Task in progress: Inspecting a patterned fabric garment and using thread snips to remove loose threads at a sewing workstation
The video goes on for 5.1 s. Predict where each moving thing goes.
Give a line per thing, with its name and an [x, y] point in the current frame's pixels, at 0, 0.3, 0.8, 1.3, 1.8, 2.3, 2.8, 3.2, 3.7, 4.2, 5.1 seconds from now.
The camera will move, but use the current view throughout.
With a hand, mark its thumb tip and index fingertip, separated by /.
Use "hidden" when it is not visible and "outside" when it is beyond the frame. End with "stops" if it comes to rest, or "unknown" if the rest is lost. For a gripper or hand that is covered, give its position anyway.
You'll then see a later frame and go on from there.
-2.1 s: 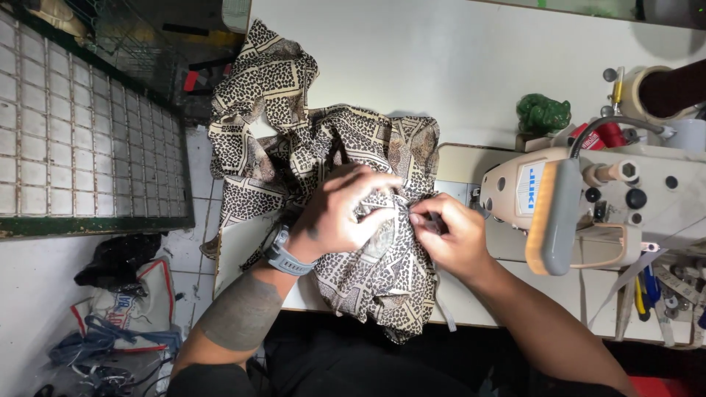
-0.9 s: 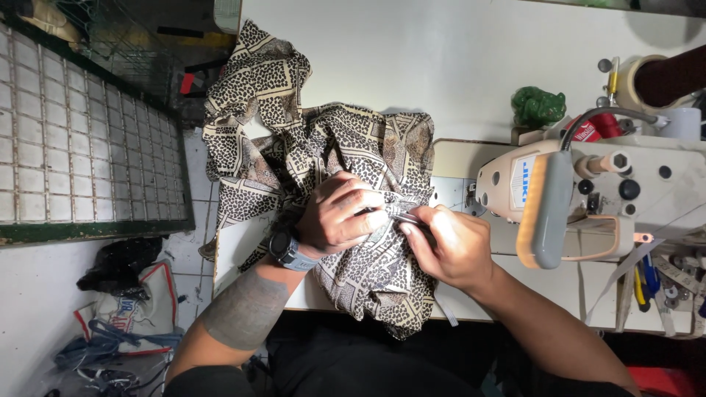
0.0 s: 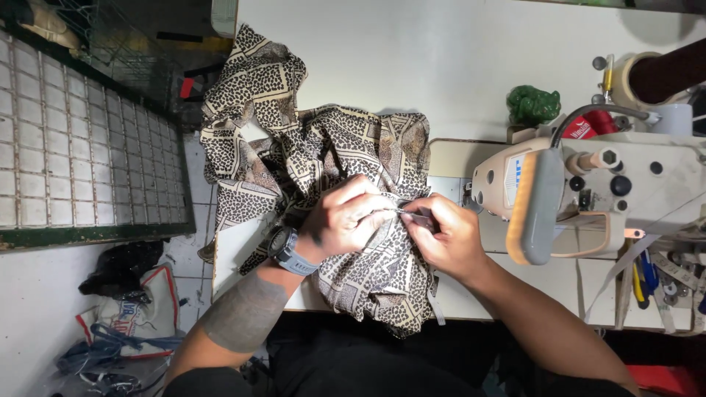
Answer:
black thread snips: [419, 219] [415, 227] [403, 220] [401, 221] [399, 221] [427, 217] [421, 222] [424, 213] [404, 219] [401, 215] [392, 211]
left hand: [389, 209]/[391, 209] [380, 207]/[385, 214] [383, 223]/[386, 225] [386, 225]/[387, 225] [384, 225]/[387, 227] [385, 205]/[387, 209] [384, 210]/[377, 214] [386, 206]/[386, 213] [381, 216]/[368, 221] [386, 214]/[366, 215] [376, 208]/[374, 221]
right hand: [407, 215]/[404, 210] [406, 218]/[404, 213] [404, 226]/[406, 214] [404, 228]/[405, 214] [406, 226]/[402, 219] [407, 213]/[404, 215] [397, 215]/[396, 221] [400, 210]/[401, 215] [394, 226]/[399, 208] [399, 220]/[399, 207] [394, 219]/[395, 207]

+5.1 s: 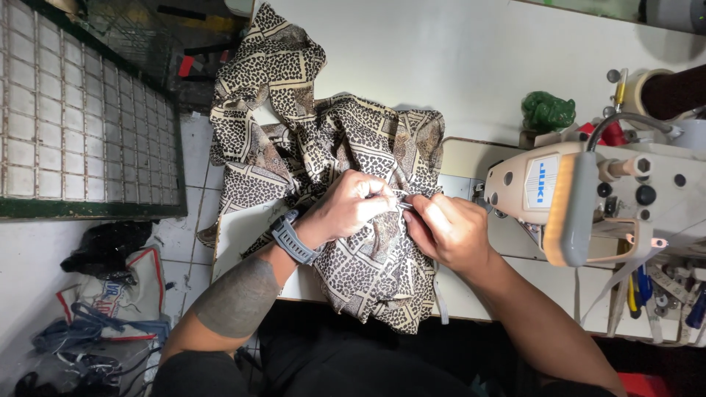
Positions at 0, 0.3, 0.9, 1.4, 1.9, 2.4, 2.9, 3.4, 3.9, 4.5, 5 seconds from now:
black thread snips: [407, 205] [405, 204] [430, 211] [440, 215] [449, 205] [444, 220] [418, 209] [417, 209] [416, 207] [435, 207] [446, 219]
left hand: [391, 201]/[388, 214] [393, 197]/[393, 210] [394, 196]/[394, 207] [400, 199]/[402, 208] [385, 189]/[394, 194] [396, 198]/[400, 198] [397, 198]/[403, 207] [398, 197]/[402, 209] [395, 195]/[401, 213] [407, 199]/[413, 199] [413, 214]/[414, 211]
right hand: [408, 213]/[410, 201] [408, 211]/[406, 202] [405, 212]/[407, 208] [414, 215]/[417, 218] [432, 205]/[430, 207] [436, 219]/[432, 203] [409, 217]/[411, 209] [410, 214]/[412, 209] [412, 214]/[414, 213] [419, 208]/[422, 200] [431, 208]/[432, 205]

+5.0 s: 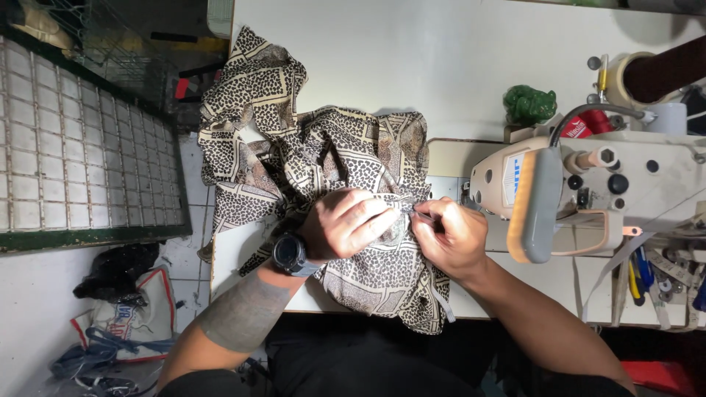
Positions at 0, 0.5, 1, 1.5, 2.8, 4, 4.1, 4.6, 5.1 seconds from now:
black thread snips: [431, 222] [411, 223] [412, 222] [417, 219] [404, 216] stops
left hand: [393, 221]/[395, 217] [389, 234]/[387, 228] [394, 241]/[387, 233] [385, 222]/[392, 222] [386, 198]/[387, 215] stops
right hand: [416, 212]/[416, 209] [401, 228]/[403, 220] [402, 228]/[403, 223] [406, 223]/[408, 209] [401, 228]/[400, 216] stops

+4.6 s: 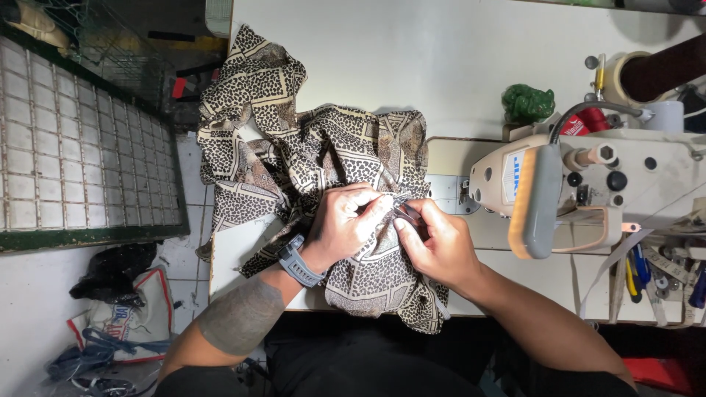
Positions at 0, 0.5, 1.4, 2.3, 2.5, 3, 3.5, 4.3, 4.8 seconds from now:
black thread snips: [407, 213] [407, 213] [408, 210] [409, 212] [409, 212] [409, 212] [406, 213] [426, 209] [429, 210]
right hand: [404, 222]/[403, 214] [404, 222]/[403, 215] [405, 217]/[405, 220] [406, 219]/[404, 220] [405, 219]/[404, 219] [406, 219]/[404, 217] [407, 216]/[399, 217] [409, 209]/[410, 208] [412, 207]/[411, 209]

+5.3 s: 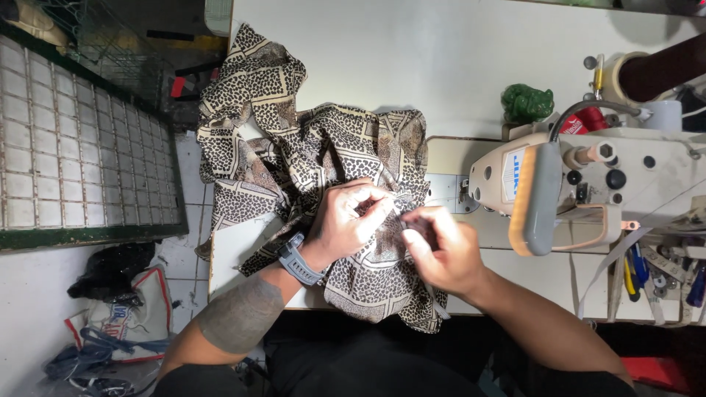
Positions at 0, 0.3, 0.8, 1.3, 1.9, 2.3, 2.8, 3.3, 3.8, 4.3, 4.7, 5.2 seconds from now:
black thread snips: [419, 226] [407, 213] [407, 213] [408, 213] [407, 212] [407, 211] [408, 211] [409, 211] [410, 223] [407, 212] stops

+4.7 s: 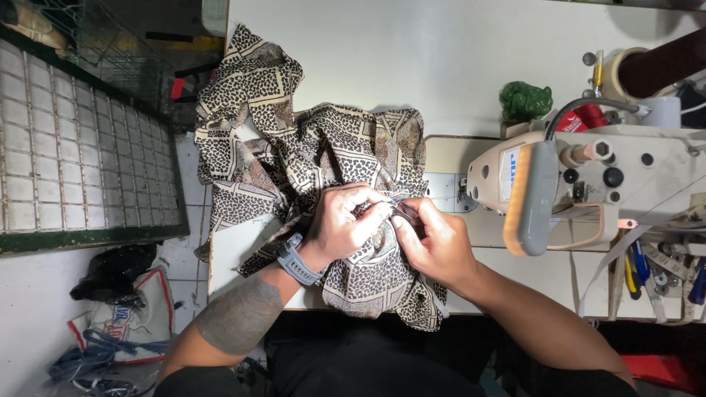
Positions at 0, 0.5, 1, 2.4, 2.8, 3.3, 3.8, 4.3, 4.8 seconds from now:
black thread snips: [405, 212] [405, 212] [405, 211] [407, 210] [407, 210] [408, 209] [414, 208] [430, 212] [419, 229]
left hand: [384, 198]/[388, 208] [384, 197]/[387, 210] [385, 195]/[387, 212] [386, 197]/[388, 211] [386, 200]/[388, 210] [387, 200]/[391, 210] [383, 204]/[392, 210] [386, 207]/[392, 215] [384, 227]/[396, 221]
right hand: [402, 221]/[400, 214] [402, 221]/[401, 212] [402, 219]/[403, 214] [405, 216]/[402, 213] [404, 217]/[401, 213] [404, 216]/[402, 212] [408, 214]/[405, 210] [417, 208]/[416, 201] [408, 234]/[405, 223]

